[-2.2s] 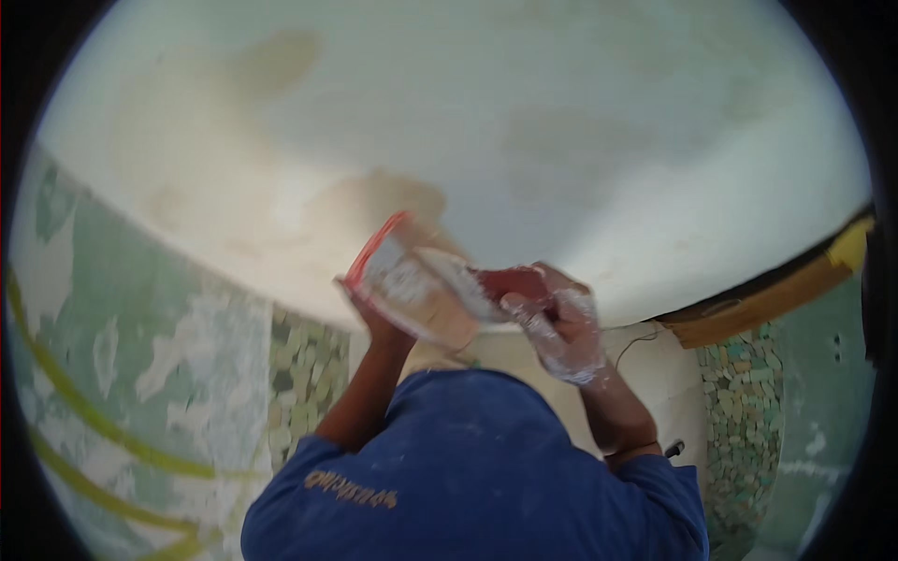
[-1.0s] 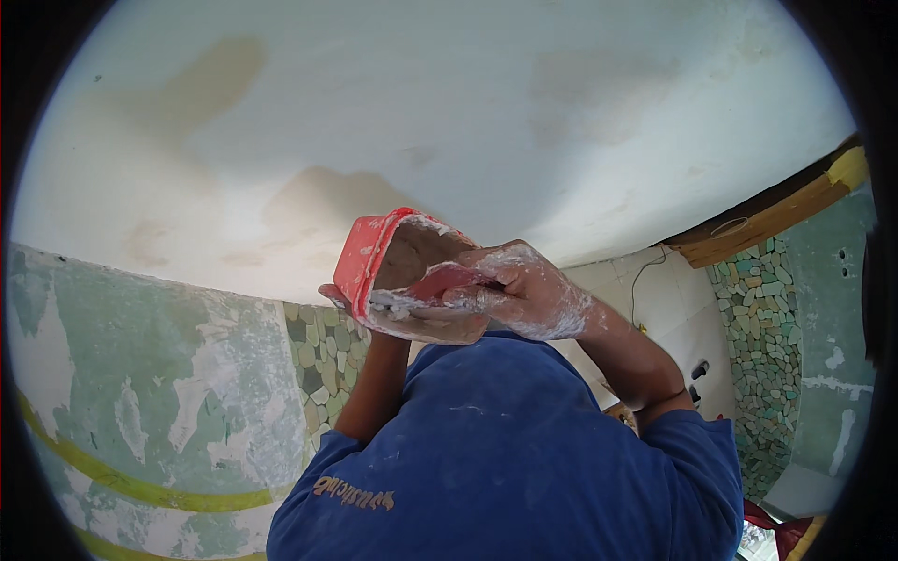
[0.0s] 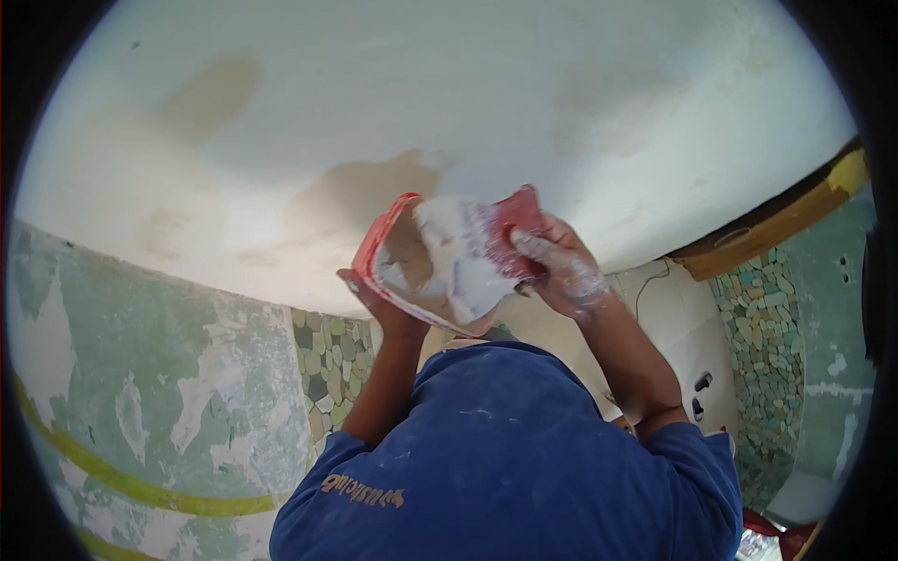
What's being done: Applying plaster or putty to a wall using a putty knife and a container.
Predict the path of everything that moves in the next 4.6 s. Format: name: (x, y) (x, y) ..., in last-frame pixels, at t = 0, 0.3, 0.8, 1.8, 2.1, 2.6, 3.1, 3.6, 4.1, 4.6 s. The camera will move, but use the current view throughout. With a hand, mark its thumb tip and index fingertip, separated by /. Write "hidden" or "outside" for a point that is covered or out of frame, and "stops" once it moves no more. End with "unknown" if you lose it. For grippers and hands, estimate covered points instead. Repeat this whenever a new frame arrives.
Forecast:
red plastic putty container: (410, 264) (435, 257) (414, 267) (398, 263) (400, 266) (400, 268) (393, 267) (393, 267) (375, 273) (387, 266)
red-handled putty knife: (480, 248) (517, 222) (609, 208) (758, 29) (696, 27) outside outside (670, 11) (726, 52) (755, 37)
left hand: (333, 273)/(384, 225) (346, 260)/(396, 214) (354, 253)/(375, 228) (333, 262)/(365, 229) (336, 261)/(370, 229) (334, 263)/(367, 231) (327, 271)/(359, 234) (329, 266)/(363, 231) (318, 276)/(349, 241) (328, 262)/(362, 229)
right hand: (514, 233)/(498, 225) (544, 212)/(529, 199) (622, 222)/(619, 195) (759, 62)/(759, 36) (714, 65)/(708, 39) (720, 24)/outside (732, 28)/outside (700, 59)/(690, 21) (728, 83)/(729, 62) (756, 64)/(760, 46)

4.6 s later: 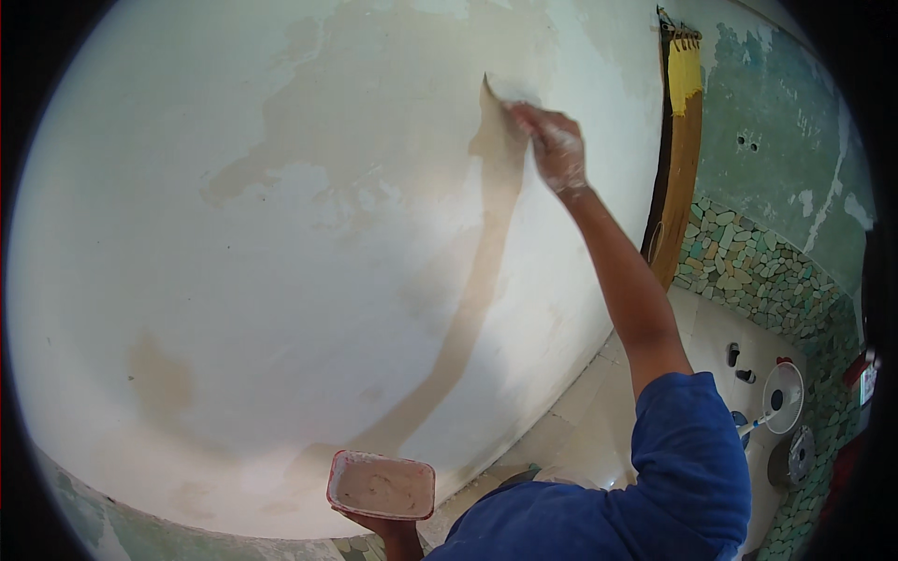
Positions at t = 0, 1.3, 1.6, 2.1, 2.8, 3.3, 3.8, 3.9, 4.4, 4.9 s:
red-handled putty knife: (511, 104) (534, 126) (494, 204) (488, 202) (470, 267) (464, 258) (458, 227) (456, 280) (450, 230) (480, 211)
right hand: (529, 125)/(518, 106) (558, 142)/(550, 127) (524, 218)/(512, 206) (517, 215)/(504, 202) (504, 271)/(478, 256) (495, 272)/(473, 255) (496, 248)/(471, 224) (488, 292)/(461, 272) (482, 252)/(459, 225) (512, 238)/(482, 213)

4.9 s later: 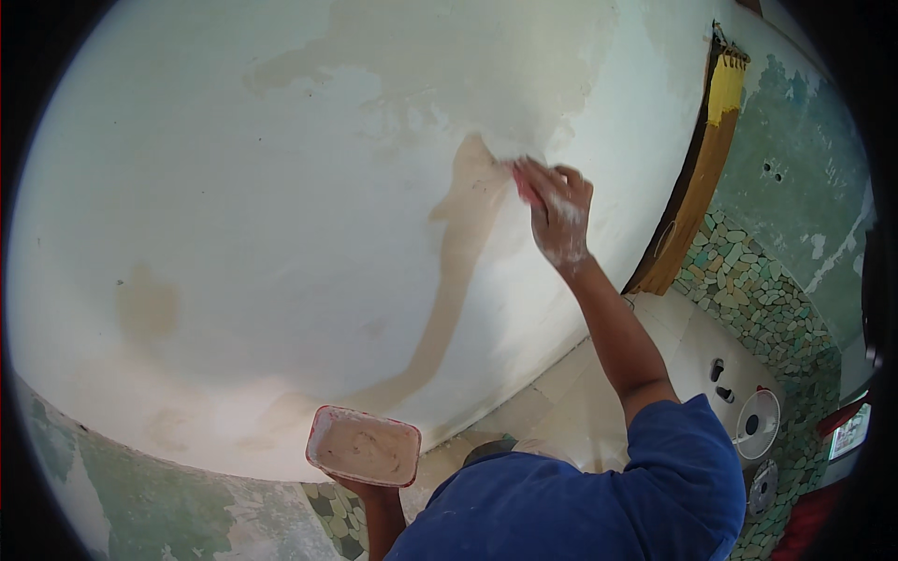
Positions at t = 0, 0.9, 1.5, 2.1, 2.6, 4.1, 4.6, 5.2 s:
red plastic putty container: (363, 446) (367, 445) (363, 451) (360, 438) (364, 435) (382, 416) (389, 417) (380, 433)
red-handled putty knife: (514, 168) (483, 263) (539, 219) (488, 231) (492, 211) (402, 394) (403, 405) (417, 415)
left hand: (322, 453)/(339, 423) (328, 448)/(345, 422) (326, 464)/(340, 435) (322, 442)/(340, 415) (324, 437)/(345, 409) (317, 449)/(336, 391) (322, 467)/(345, 396) (320, 476)/(361, 387)
right hand: (540, 202)/(516, 171) (508, 282)/(489, 254) (542, 224)/(542, 218) (518, 251)/(498, 222) (519, 231)/(502, 201) (450, 398)/(424, 386) (443, 412)/(405, 396) (452, 414)/(426, 402)

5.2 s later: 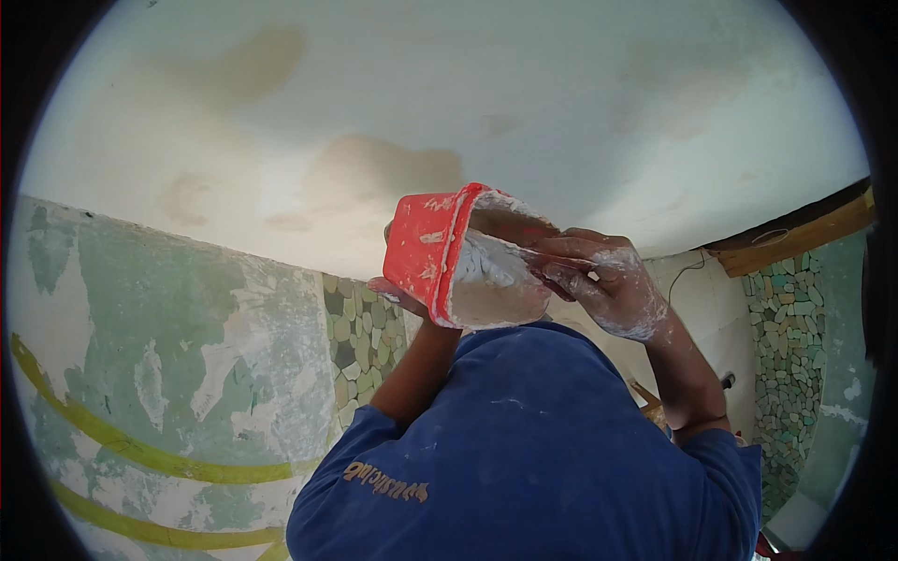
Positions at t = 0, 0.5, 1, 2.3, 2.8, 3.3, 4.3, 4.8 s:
red plastic putty container: (463, 257) (461, 238) (460, 224) (452, 244) (436, 248) (440, 249) (381, 272) (383, 265)
red-handled putty knife: (516, 252) (531, 264) (550, 222) (794, 146) outside hidden outside hidden
right hand: (556, 270)/(535, 242) (557, 283)/(545, 257) (579, 245)/(568, 212) (775, 158)/(793, 151) outside unknown

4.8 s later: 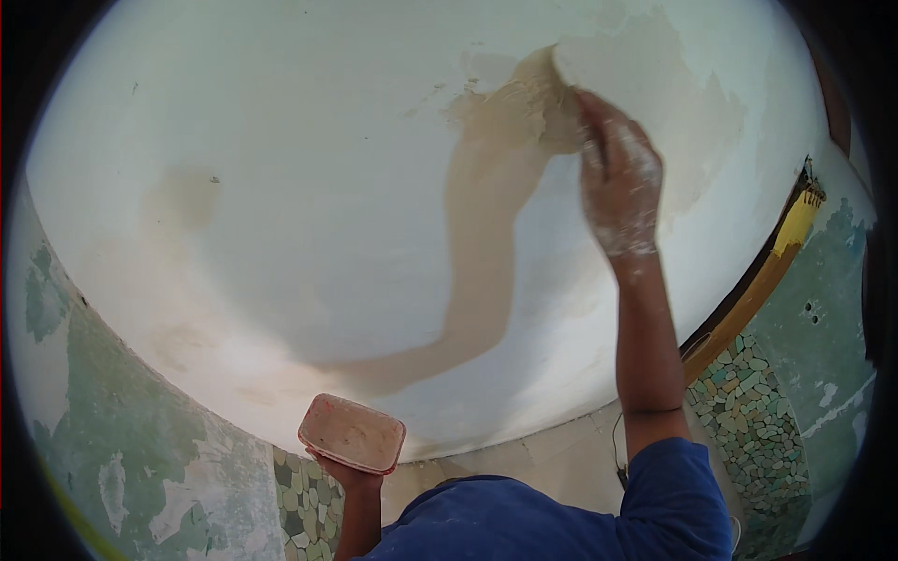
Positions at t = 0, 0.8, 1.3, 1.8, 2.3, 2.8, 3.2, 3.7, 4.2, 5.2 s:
red-handled putty knife: (572, 95) (567, 115) (569, 151) (503, 266) (512, 236) (619, 75) (501, 232) (527, 109) (531, 74) (467, 239)
left hand: (308, 441)/(328, 414) (306, 455)/(327, 423) (310, 449)/(333, 419) (311, 445)/(332, 416) (311, 455)/(332, 424) (313, 456)/(334, 425) stops
right hand: (584, 126)/(578, 95) (599, 164)/(579, 128) (598, 192)/(579, 158) (532, 286)/(513, 261) (540, 262)/(524, 236) (634, 114)/(626, 81) (533, 244)/(508, 217) (541, 153)/(526, 115) (551, 135)/(535, 90) (508, 256)/(484, 229)

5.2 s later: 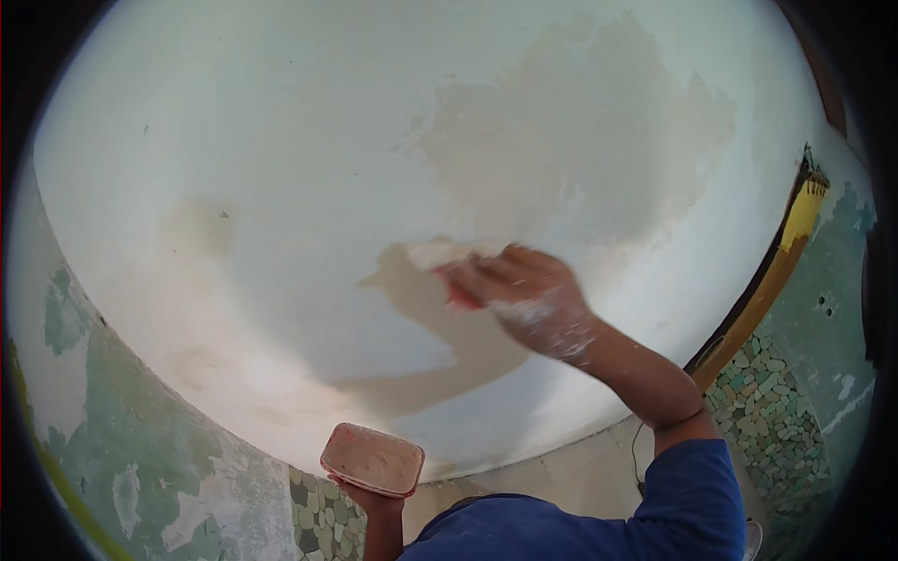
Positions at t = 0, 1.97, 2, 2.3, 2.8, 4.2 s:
red-handled putty knife: (449, 268) (622, 210) (628, 207) (527, 286) (518, 241) (649, 82)
left hand: (329, 473)/(349, 442) (329, 459)/(353, 434) (330, 459)/(354, 434) (328, 455)/(353, 431) (329, 461)/(351, 436) (332, 451)/(357, 425)
right hand: (491, 281)/(463, 258) (616, 251)/(615, 227) (627, 246)/(628, 223) (544, 309)/(536, 287) (539, 274)/(531, 243) (655, 115)/(650, 89)

